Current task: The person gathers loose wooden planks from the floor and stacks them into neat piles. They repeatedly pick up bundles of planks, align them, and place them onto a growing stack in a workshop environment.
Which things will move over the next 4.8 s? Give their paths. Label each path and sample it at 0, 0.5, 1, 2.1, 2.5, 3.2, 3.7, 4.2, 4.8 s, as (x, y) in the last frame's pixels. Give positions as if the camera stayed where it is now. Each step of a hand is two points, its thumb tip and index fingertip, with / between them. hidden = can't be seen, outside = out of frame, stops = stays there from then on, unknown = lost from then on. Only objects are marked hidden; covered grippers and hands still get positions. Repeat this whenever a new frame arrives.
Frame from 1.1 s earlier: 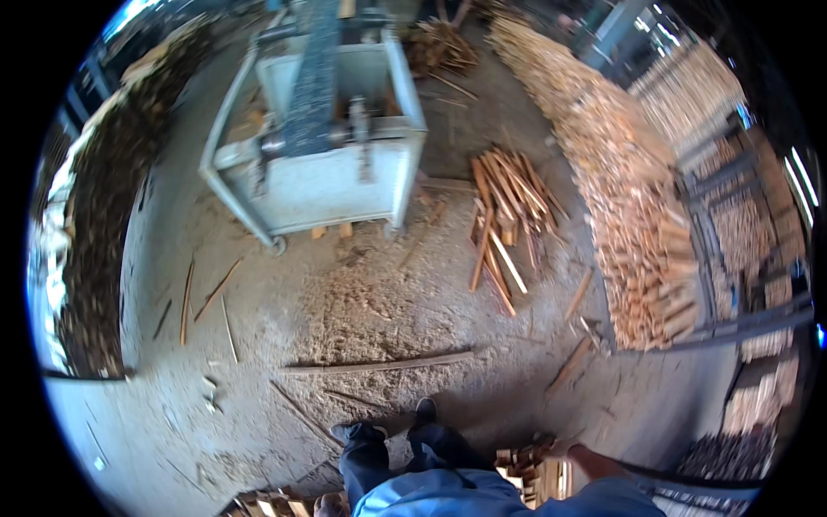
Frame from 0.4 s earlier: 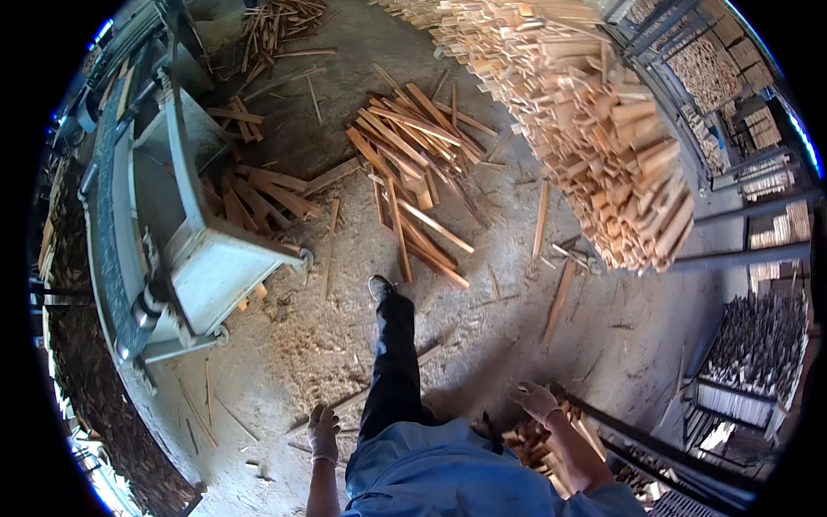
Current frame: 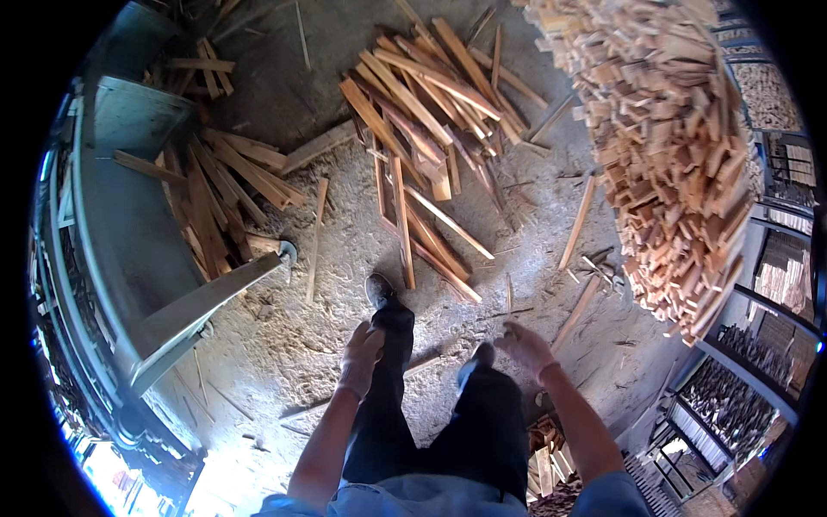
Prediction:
small bundle of wooden planks: (426, 240) (420, 237) (429, 278) (417, 288) (401, 255) (388, 135) (375, 164) (373, 162) (400, 159)
large bunch of wooden planks: (429, 110) (429, 110) (429, 110) (429, 110) (429, 110) (429, 110) (429, 110) (429, 110) (446, 90)
thin wooden stick: (553, 118) (553, 118) (553, 118) (553, 118) (553, 118) (553, 118) (553, 118) (549, 109) (504, 85)
left hand: (381, 333)/(374, 324) (421, 236)/(390, 236) (437, 272)/(436, 277) (440, 289)/(430, 288) (449, 274)/(438, 269) (385, 104)/(395, 109) (329, 160)/(324, 175) (365, 137)/(367, 146) (359, 135)/(368, 139)
right hand: (496, 339)/(503, 326) (429, 233)/(448, 229) (431, 293)/(436, 287) (424, 311)/(427, 305) (438, 291)/(451, 282) (391, 112)/(400, 123) (549, 122)/(555, 133) (550, 113)/(554, 112) (487, 79)/(491, 65)

